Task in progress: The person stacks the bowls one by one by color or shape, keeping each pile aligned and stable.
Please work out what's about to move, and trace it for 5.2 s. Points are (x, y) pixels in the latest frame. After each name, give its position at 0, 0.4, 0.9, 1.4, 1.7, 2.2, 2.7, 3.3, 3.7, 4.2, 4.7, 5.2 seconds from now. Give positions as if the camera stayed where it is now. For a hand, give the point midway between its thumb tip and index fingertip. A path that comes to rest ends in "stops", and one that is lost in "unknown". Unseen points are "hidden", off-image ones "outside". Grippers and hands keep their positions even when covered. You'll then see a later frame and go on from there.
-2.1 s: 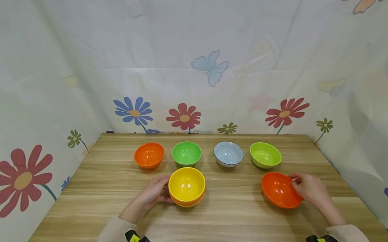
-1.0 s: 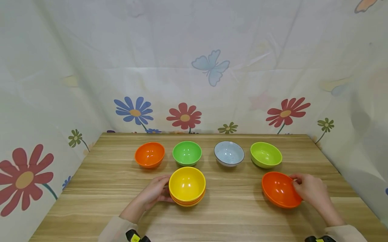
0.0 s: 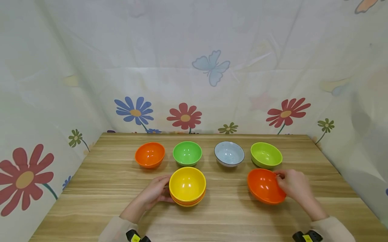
red-orange plastic bowl: (267, 186) (257, 184) (245, 178) (233, 174) (226, 173) (211, 169) (200, 173) (192, 177) (186, 180) stops
right hand: (276, 174) (266, 171) (254, 163) (241, 158) (235, 157) (221, 153) (211, 156) (203, 160) (198, 163) stops

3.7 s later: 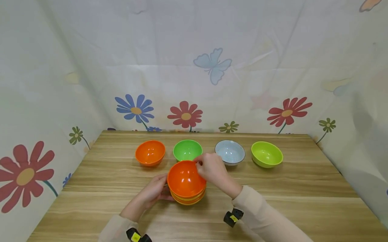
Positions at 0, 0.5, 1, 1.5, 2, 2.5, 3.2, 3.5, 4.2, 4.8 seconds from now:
right hand: (198, 162) (199, 163) (199, 163) (198, 162) (199, 162) (198, 162) (200, 162) (202, 159) (205, 162) (205, 166)

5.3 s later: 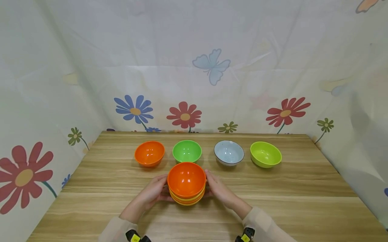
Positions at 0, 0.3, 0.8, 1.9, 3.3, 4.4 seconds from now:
left hand: (177, 174) (177, 174) (177, 174) (150, 168) (139, 152) (143, 151)

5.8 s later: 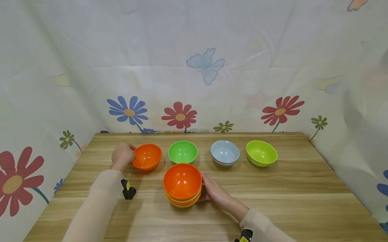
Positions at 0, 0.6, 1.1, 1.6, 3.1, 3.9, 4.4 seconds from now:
orange plastic bowl: (146, 157) (147, 158) (147, 159) (148, 158) (160, 158) (176, 169) (182, 176)
left hand: (139, 152) (141, 151) (141, 150) (144, 148) (159, 144) (176, 153) (181, 159)

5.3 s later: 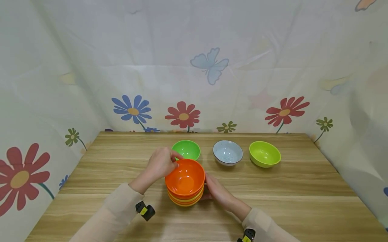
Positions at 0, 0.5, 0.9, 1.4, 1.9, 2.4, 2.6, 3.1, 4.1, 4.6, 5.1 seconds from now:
left hand: (183, 161) (183, 162) (183, 162) (184, 162) (185, 161) (184, 159) (182, 156) (177, 149) (175, 144) (178, 145) (179, 147)

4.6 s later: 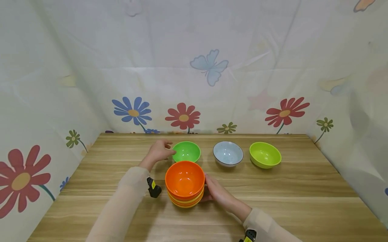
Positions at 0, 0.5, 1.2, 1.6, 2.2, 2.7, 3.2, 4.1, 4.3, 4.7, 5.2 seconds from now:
green plastic bowl: (186, 152) (186, 152) (186, 152) (187, 152) (183, 152) (176, 153) (171, 151) (170, 146) (171, 146) (172, 147) (177, 152)
left hand: (178, 147) (179, 148) (179, 150) (179, 150) (175, 149) (169, 146) (165, 142) (164, 135) (165, 135) (167, 135) (172, 139)

